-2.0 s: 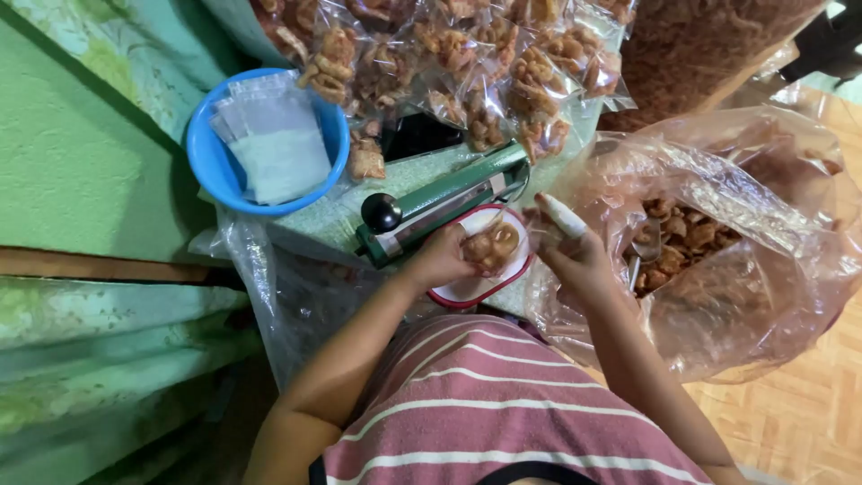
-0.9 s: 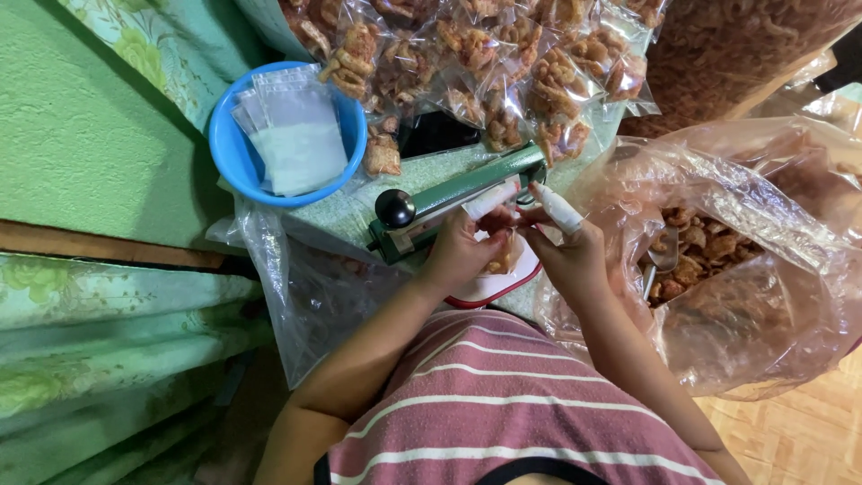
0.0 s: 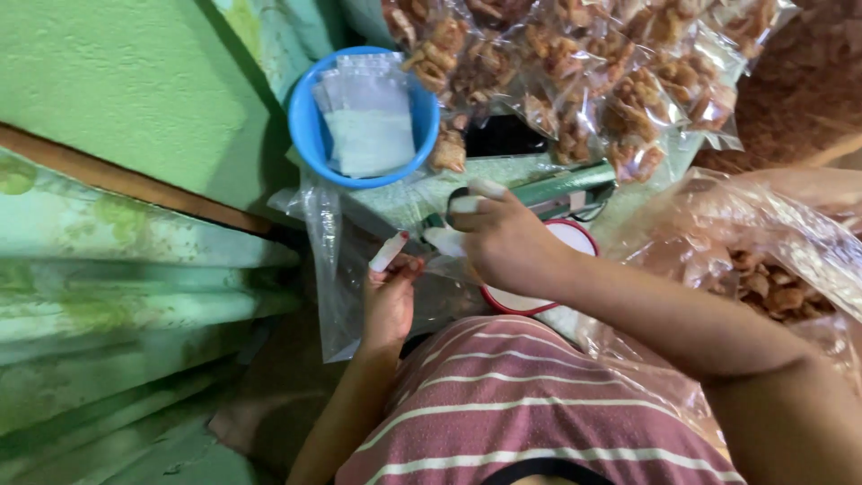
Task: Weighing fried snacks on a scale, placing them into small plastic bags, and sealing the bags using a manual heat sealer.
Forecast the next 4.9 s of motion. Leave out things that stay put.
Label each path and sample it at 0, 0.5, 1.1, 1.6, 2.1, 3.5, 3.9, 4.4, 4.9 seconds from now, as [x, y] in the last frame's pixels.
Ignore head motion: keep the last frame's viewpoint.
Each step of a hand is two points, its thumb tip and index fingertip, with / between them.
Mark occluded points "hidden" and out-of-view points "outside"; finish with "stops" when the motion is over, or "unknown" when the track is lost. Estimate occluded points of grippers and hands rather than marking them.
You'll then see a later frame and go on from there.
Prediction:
small clear bag of fried snacks: [455, 269] [494, 255] [527, 253] [529, 249] [529, 242] [384, 284] hidden hidden hidden
left hand: [421, 263]/[404, 234] [440, 225]/[430, 199] [473, 210]/[486, 189] [500, 166]/[469, 190] [494, 150]/[468, 188] [379, 129]/[379, 125] [385, 188]/[382, 178] [395, 165]/[382, 168] [393, 131]/[378, 115]
right hand: [466, 241]/[463, 249] [478, 187]/[461, 179] [514, 181]/[515, 182] [514, 180]/[526, 179] [546, 254]/[551, 209] [458, 301]/[438, 273] [555, 300]/[540, 272] [593, 296]/[578, 265] [602, 296]/[590, 268]

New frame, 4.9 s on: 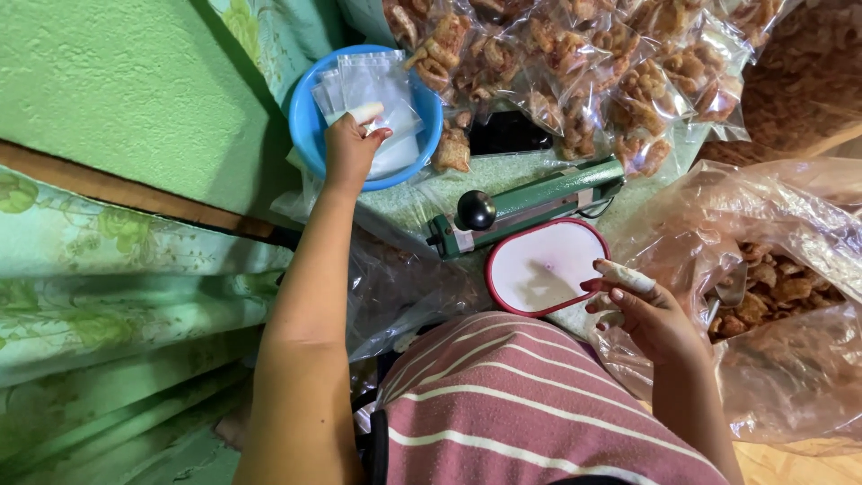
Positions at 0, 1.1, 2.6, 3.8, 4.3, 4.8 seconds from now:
small clear plastic snack bag: [379, 97] [702, 227] [599, 275] [578, 273] [573, 269] [560, 275]
metal scoop: [729, 286] [737, 282] [738, 293] [753, 284] [763, 291] [737, 281]
left hand: [396, 129]/[381, 114] [657, 272]/[660, 227] [559, 311]/[578, 304] [544, 300]/[553, 293] [537, 301]/[554, 289] [524, 315]/[536, 308]
right hand: [616, 293]/[602, 265] [713, 305]/[716, 324] [757, 331]/[770, 324] [781, 304]/[785, 310] [809, 334]/[801, 339] [771, 300]/[753, 296]

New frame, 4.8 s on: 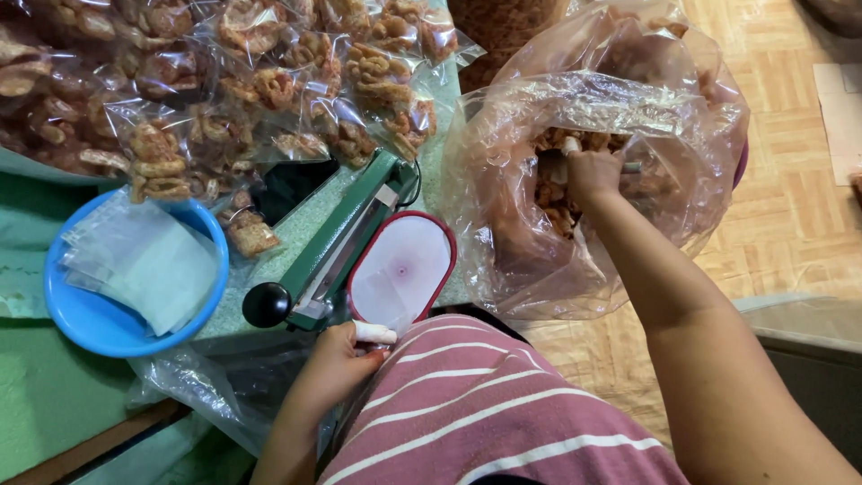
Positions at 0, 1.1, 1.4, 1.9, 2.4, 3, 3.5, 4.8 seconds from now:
small clear plastic snack bag: [380, 309] [392, 293] [450, 250] [534, 179] [584, 177] [598, 184] [604, 186] [631, 181]
metal scoop: [556, 172] [569, 189] [563, 194] [594, 199] [653, 181] [664, 175] [649, 175] [704, 177]
left hand: [387, 355]/[398, 337] [409, 324]/[402, 300] [458, 272]/[457, 234] [521, 184]/[521, 164] [571, 174]/[579, 163] [591, 186]/[605, 151] [590, 193]/[591, 176] [643, 164]/[645, 158]
right hand: [587, 171]/[576, 176] [591, 208]/[584, 202] [567, 215]/[553, 195] [596, 222]/[593, 180] [687, 216]/[678, 215] [678, 200]/[693, 195] [649, 188]/[673, 176] [748, 151]/[763, 152]

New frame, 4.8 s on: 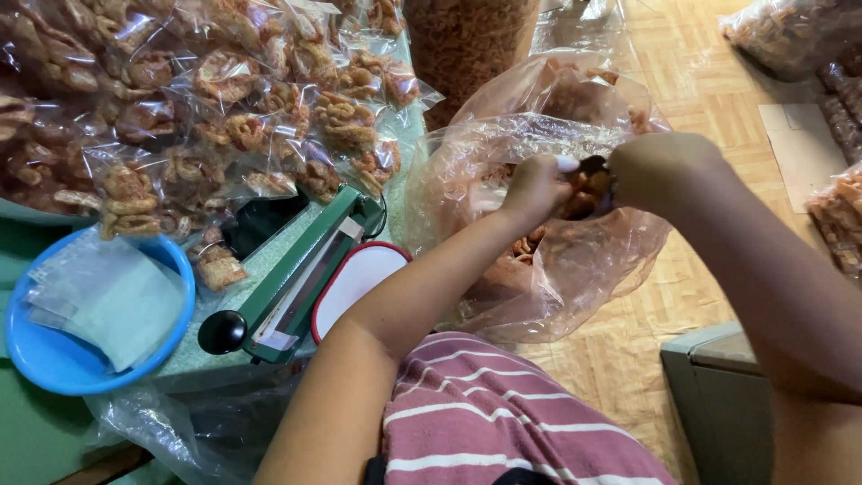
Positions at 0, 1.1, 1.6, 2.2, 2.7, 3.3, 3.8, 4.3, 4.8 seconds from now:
small clear plastic snack bag: [566, 202] [512, 177] [516, 168] [493, 214] [481, 251] [393, 285] [387, 279] [397, 271] [392, 284]
metal scoop: [590, 187] [565, 207] [520, 213] stops
fried snack piece: hidden hidden hidden hidden hidden hidden hidden [514, 174] [399, 253]
left hand: [575, 186]/[576, 182] [500, 158]/[502, 145] [523, 139]/[541, 95] [515, 222]/[520, 199] [469, 281]/[476, 245] [404, 314]/[396, 282] [401, 306]/[388, 278] [397, 301]/[390, 269] [389, 312]/[378, 292]
right hand: [654, 171]/[665, 172] [583, 227]/[600, 227] [551, 186]/[582, 124] [495, 193]/[495, 133] [485, 211]/[487, 198] [522, 190]/[530, 185] [513, 165]/[523, 171] [500, 180]/[517, 140] [412, 243]/[383, 206]

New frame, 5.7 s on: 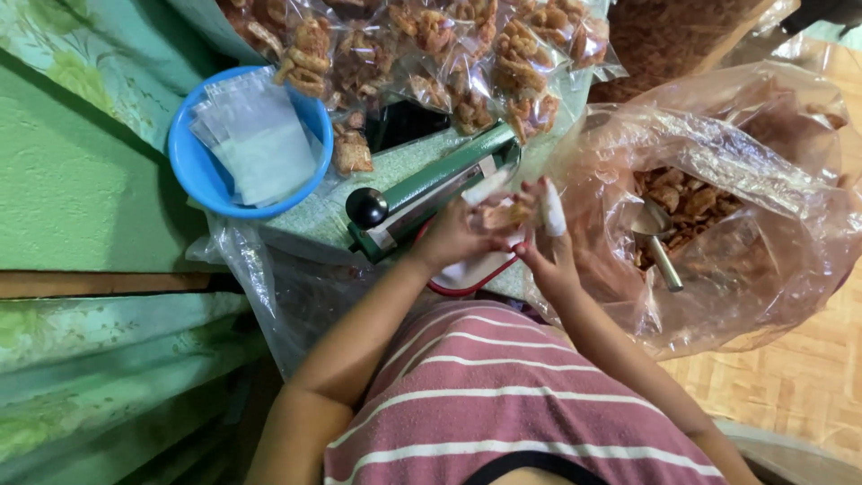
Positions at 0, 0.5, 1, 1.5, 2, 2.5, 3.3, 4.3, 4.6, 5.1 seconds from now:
small clear plastic snack bag: [504, 217] [511, 216] [513, 220] [465, 236] [393, 247] [440, 228] [443, 221] [440, 220] [438, 235] [313, 293]
green heat sealer with black knob: [435, 193] [435, 193] [435, 193] [435, 193] [435, 193] [435, 193] [428, 173] [436, 178] [432, 179] [433, 184]
left hand: [514, 256]/[508, 203] [523, 212]/[520, 188] [531, 207]/[530, 202] [438, 248]/[424, 235] [326, 273]/[306, 255] [391, 203]/[389, 190] [396, 163]/[376, 182] [374, 141]/[367, 184] [375, 138]/[374, 184] [288, 115]/[309, 131]
right hand: [511, 248]/[546, 177] [532, 226]/[556, 186] [532, 213]/[557, 172] [498, 226]/[500, 211] [319, 222]/[320, 221] [415, 168]/[412, 167] [415, 156]/[424, 155] [446, 238]/[432, 192] [454, 250]/[441, 214] [361, 279]/[358, 273]

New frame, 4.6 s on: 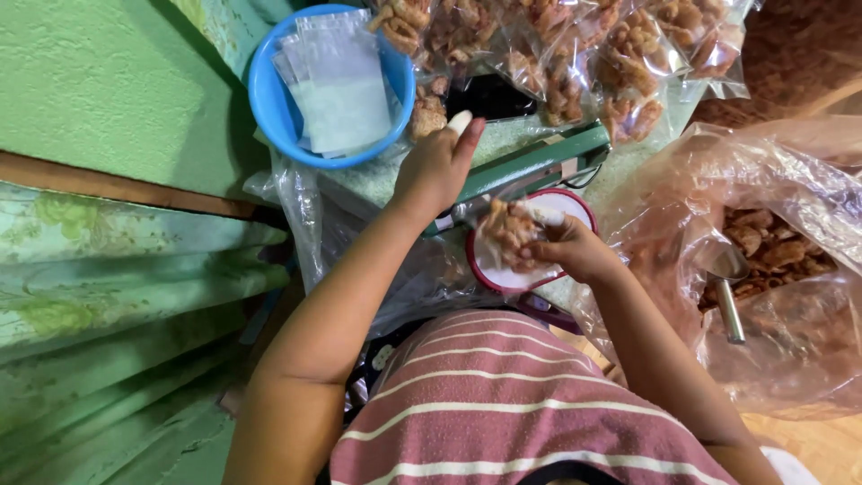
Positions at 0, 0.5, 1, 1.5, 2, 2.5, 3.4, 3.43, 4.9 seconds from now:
small clear plastic snack bag: [509, 236] [373, 265] hidden hidden hidden hidden hidden hidden hidden
small empty clear plastic bag: [342, 81] [342, 81] [342, 81] [336, 80] [329, 65] [543, 142] [571, 239] [570, 240] [582, 247]
metal scoop: [722, 267] [722, 267] [722, 267] [722, 267] [723, 264] [724, 262] [736, 271] [728, 275] [708, 304]
left hand: [485, 127]/[462, 171] [406, 85]/[415, 103] [373, 165]/[368, 157] [374, 133]/[366, 131] [360, 101]/[352, 81] [535, 163]/[543, 144] [570, 255]/[564, 231] [568, 256]/[563, 232] [553, 283]/[570, 261]
right hand: [521, 254]/[517, 215] [424, 264]/[419, 254] [570, 260]/[553, 233] [611, 259]/[595, 234] [691, 267]/[682, 252] [736, 298]/[727, 309] [778, 309]/[795, 308] [774, 311]/[792, 309] [724, 323]/[718, 328]

